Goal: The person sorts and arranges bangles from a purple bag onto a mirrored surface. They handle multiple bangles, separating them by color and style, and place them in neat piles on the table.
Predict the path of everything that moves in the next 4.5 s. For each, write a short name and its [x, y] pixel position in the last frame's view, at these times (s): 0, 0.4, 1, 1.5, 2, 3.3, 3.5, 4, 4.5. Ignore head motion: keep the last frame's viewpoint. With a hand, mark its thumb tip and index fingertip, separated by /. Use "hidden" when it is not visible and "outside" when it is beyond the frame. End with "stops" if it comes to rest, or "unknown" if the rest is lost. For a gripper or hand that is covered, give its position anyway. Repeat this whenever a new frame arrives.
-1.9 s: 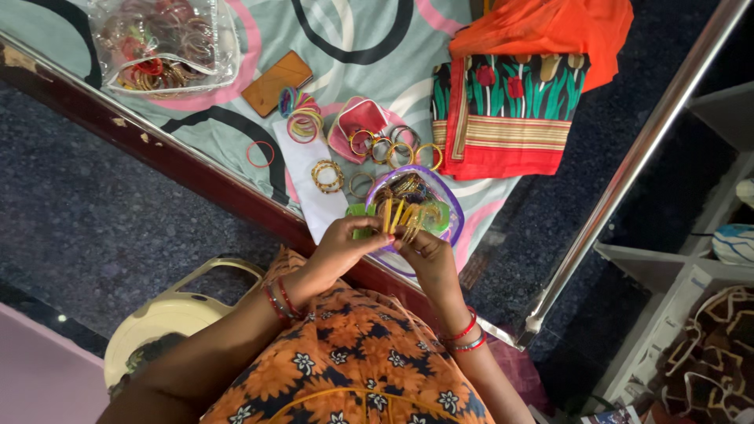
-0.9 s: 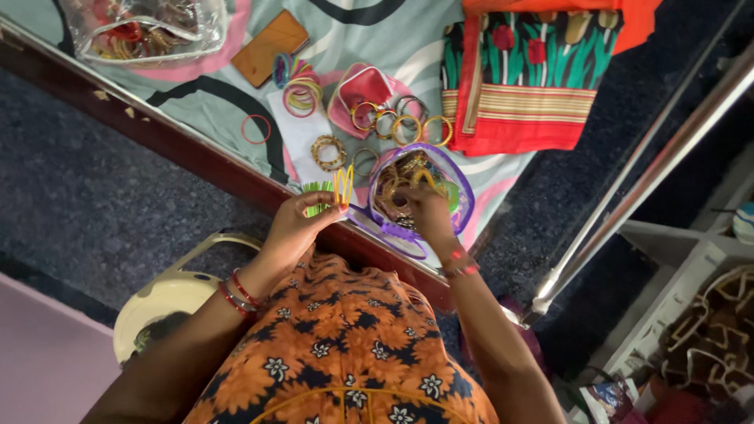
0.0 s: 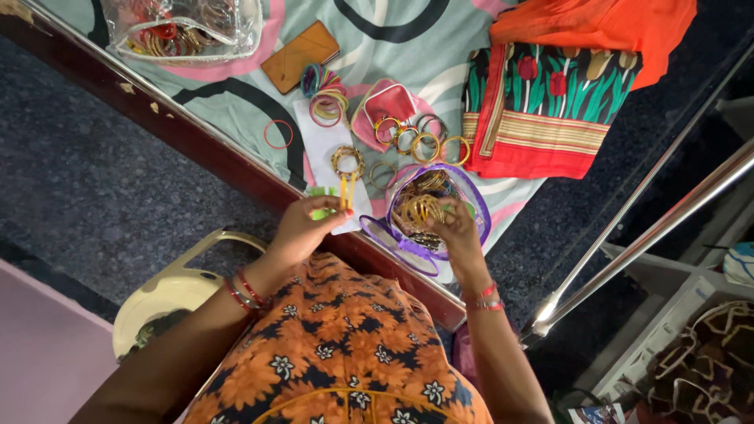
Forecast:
stack of bright green bangles: [322, 203] [351, 214] [349, 213] [344, 220] [346, 189] [319, 185] [324, 182] [360, 180] [337, 181]
set of yellow bangles: [348, 192] [377, 209] [377, 224] [385, 218] [352, 240] [319, 235] [326, 233] [360, 231] [334, 231]
stack of glittery gold bangles: [421, 212] [413, 208] [413, 208] [413, 208] [413, 208] [429, 198] [431, 200] [442, 212] [437, 210]
left hand: [348, 214]/[348, 213] [376, 235]/[375, 232] [374, 253]/[373, 240] [364, 237]/[364, 211] [376, 236]/[356, 175] [355, 238]/[330, 178] [356, 236]/[336, 176] [385, 235]/[379, 180] [362, 231]/[356, 185]
right hand: [428, 221]/[435, 204] [406, 232]/[393, 222] [378, 242]/[376, 233] [380, 240]/[380, 235] [367, 275]/[372, 253] [423, 219]/[420, 208] [427, 217]/[436, 201] [435, 223]/[441, 209] [456, 203]/[452, 197]

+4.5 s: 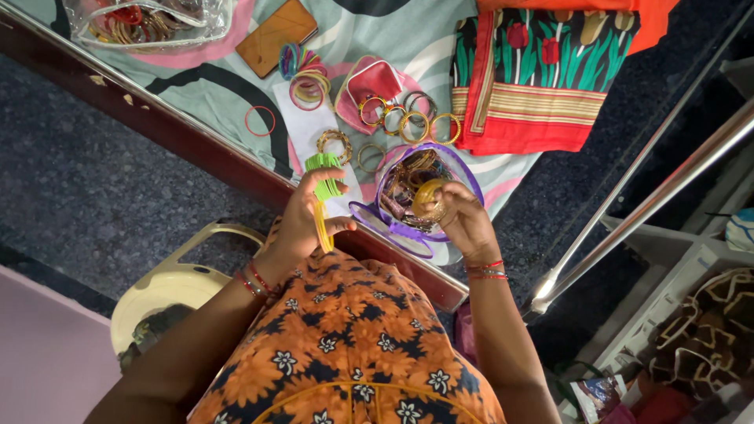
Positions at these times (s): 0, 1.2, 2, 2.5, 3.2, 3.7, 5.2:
stack of bright green bangles: [324, 175] [356, 185] [362, 178] [365, 185] [371, 185] [380, 177] [390, 176]
set of yellow bangles: [323, 226] [342, 244] [350, 248] [338, 261] [352, 265] [353, 256] [365, 240]
stack of glittery gold bangles: [429, 200] [438, 225] [427, 266] [405, 260] [376, 267] [366, 252] [375, 238]
left hand: [351, 225]/[343, 178] [382, 256]/[382, 187] [385, 249]/[371, 233] [379, 270]/[373, 240] [383, 267]/[408, 227] [378, 268]/[394, 242] [391, 230]/[403, 234]
right hand: [448, 193]/[444, 187] [423, 245]/[450, 198] [439, 278]/[442, 242] [395, 287]/[422, 259] [364, 293]/[383, 274] [378, 292]/[406, 257] [469, 255]/[471, 250]

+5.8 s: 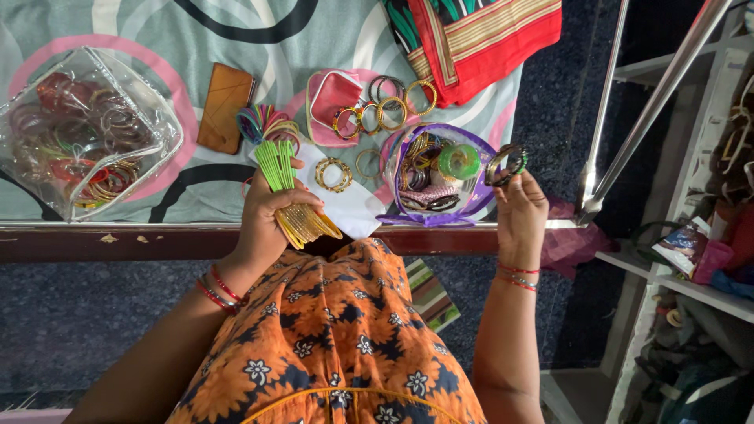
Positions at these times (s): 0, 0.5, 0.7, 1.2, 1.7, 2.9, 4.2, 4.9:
stack of bright green bangles: [276, 165] [282, 166] [281, 166] [282, 166] [283, 168] [276, 186] [135, 220] [117, 230]
set of yellow bangles: [289, 230] [293, 231] [293, 232] [293, 232] [293, 232] [290, 246] [184, 254] [167, 254]
stack of glittery gold bangles: [306, 223] [311, 224] [311, 225] [311, 225] [309, 225] [306, 240] [192, 239] [172, 238]
plain dark metallic bangle: [503, 167] [443, 176] [434, 169] [415, 181] [453, 163] [410, 190] [224, 173] [207, 145]
thin dark green bangles: [511, 160] [448, 171] [451, 169] [457, 164] [464, 158] [426, 190] [239, 169] [218, 146]
left hand: [314, 208]/[320, 206] [319, 208]/[325, 209] [319, 209]/[323, 210] [320, 211]/[324, 211] [320, 215]/[323, 213] [315, 226]/[317, 223] [195, 228]/[187, 217] [177, 225]/[170, 221]
right hand: [517, 175]/[510, 165] [445, 189]/[446, 178] [431, 186]/[433, 177] [412, 194]/[414, 188] [468, 172]/[462, 166] [424, 214]/[422, 197] [249, 174]/[231, 163] [231, 137]/[219, 133]

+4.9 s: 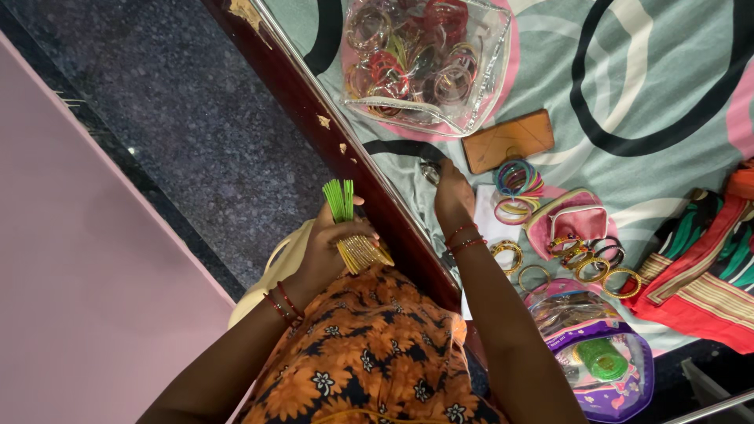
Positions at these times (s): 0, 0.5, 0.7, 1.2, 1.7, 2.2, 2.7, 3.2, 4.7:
stack of bright green bangles: [339, 199] [348, 198] [350, 199] [357, 197] [385, 203] [453, 253] [508, 292] [517, 302] [445, 245]
set of yellow bangles: [349, 257] [353, 255] [355, 256] [357, 255] [376, 260] [424, 303] [464, 330] [473, 338] [418, 295]
stack of glittery gold bangles: [363, 251] [368, 252] [369, 252] [373, 252] [392, 261] [438, 306] [473, 336] [482, 344] [430, 296]
plain dark metallic bangle: [431, 172] [449, 177] [454, 179] [472, 185] [483, 235] [499, 271] stops
thin dark green bangles: [430, 168] [443, 175] [445, 189] stops
black beaded bangles: [536, 373] [536, 373] [536, 373] [536, 373] [536, 373] [536, 373] [536, 373] [531, 382] [508, 303]
left hand: [376, 246]/[375, 238] [378, 249]/[379, 242] [380, 250]/[381, 241] [380, 245]/[387, 239] [406, 256]/[409, 248] [450, 298]/[458, 301] [478, 333]/[495, 339] [489, 341]/[501, 348] [441, 286]/[451, 288]
right hand: [446, 178]/[442, 164] [462, 178]/[464, 165] [464, 183]/[472, 174] [477, 188]/[484, 183] [473, 225]/[479, 221] [480, 278]/[489, 262] [537, 382]/[533, 365] [515, 381]/[520, 370] [475, 299]/[485, 287]

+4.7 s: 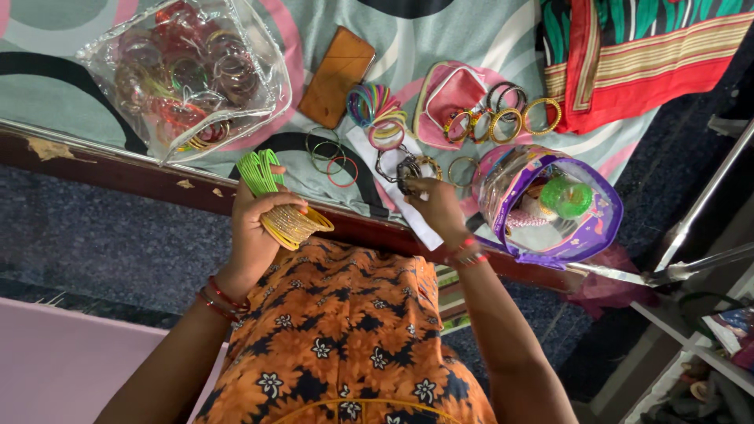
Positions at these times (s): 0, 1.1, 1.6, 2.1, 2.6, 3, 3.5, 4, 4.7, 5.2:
stack of bright green bangles: [259, 173] [316, 163] [323, 163] [321, 163] [325, 159] [314, 159] [290, 165] [286, 167] [287, 168] [281, 173]
set of yellow bangles: [279, 232] [313, 229] [317, 230] [317, 230] [320, 226] [314, 227] [297, 230] [294, 231] stops
stack of glittery gold bangles: [293, 224] [326, 223] [330, 223] [329, 224] [335, 220] [329, 221] [313, 224] [310, 224] [311, 225] [306, 230]
black beaded bangles: [409, 177] [376, 155] stops
bunch of thin pinkish bangles: hidden hidden [484, 183] [512, 191] [535, 204] [530, 213] [436, 188] [419, 168] stops
left hand: [302, 209]/[302, 202] [338, 211]/[344, 207] [343, 217]/[350, 209] [342, 215]/[348, 210] [345, 211]/[354, 206] [341, 210]/[348, 203] [325, 213]/[328, 205] [323, 213]/[326, 207] [326, 214]/[326, 208] [321, 219]/[322, 213]
right hand: [407, 200]/[406, 183] [448, 196]/[453, 186] [432, 182]/[451, 177] [455, 187]/[465, 174] [500, 206]/[488, 200] [488, 207]/[480, 192] [432, 185]/[426, 182] [430, 172]/[425, 167] [417, 190]/[413, 172] [381, 208]/[381, 170]

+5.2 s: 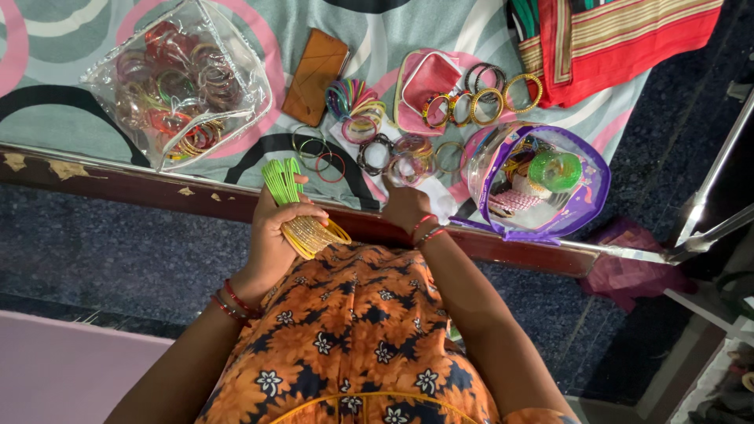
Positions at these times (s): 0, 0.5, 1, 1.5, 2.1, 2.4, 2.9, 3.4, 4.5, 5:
stack of bright green bangles: [282, 181] [305, 172] [325, 165] [291, 166] [302, 173] [301, 173] [314, 173] stops
set of yellow bangles: [297, 241] [318, 235] [334, 230] [302, 231] [303, 241] [301, 242] [311, 241] stops
stack of glittery gold bangles: [311, 234] [332, 228] [349, 224] [317, 224] [318, 236] [315, 235] [325, 235] stops
plain dark metallic bangle: hidden [403, 198] [374, 231] [415, 215] [400, 195] [429, 200] [421, 199] stops
pink and white patterned bangles: [514, 201] [514, 201] [514, 201] [514, 201] [514, 201] [514, 201] [514, 201] hidden [484, 199] [510, 185]
left hand: [325, 223]/[325, 216] [341, 213]/[346, 211] [359, 209]/[364, 208] [331, 215]/[330, 207] [334, 232]/[332, 224] [332, 233]/[332, 223] [341, 235]/[342, 226] stops
right hand: [388, 208]/[386, 171] [410, 211]/[409, 174] [383, 237]/[387, 200] [404, 223]/[411, 208] [393, 212]/[393, 204] [424, 214]/[418, 213] [496, 192]/[489, 187] [460, 213]/[481, 185] [457, 215]/[465, 189] [470, 194]/[483, 168]

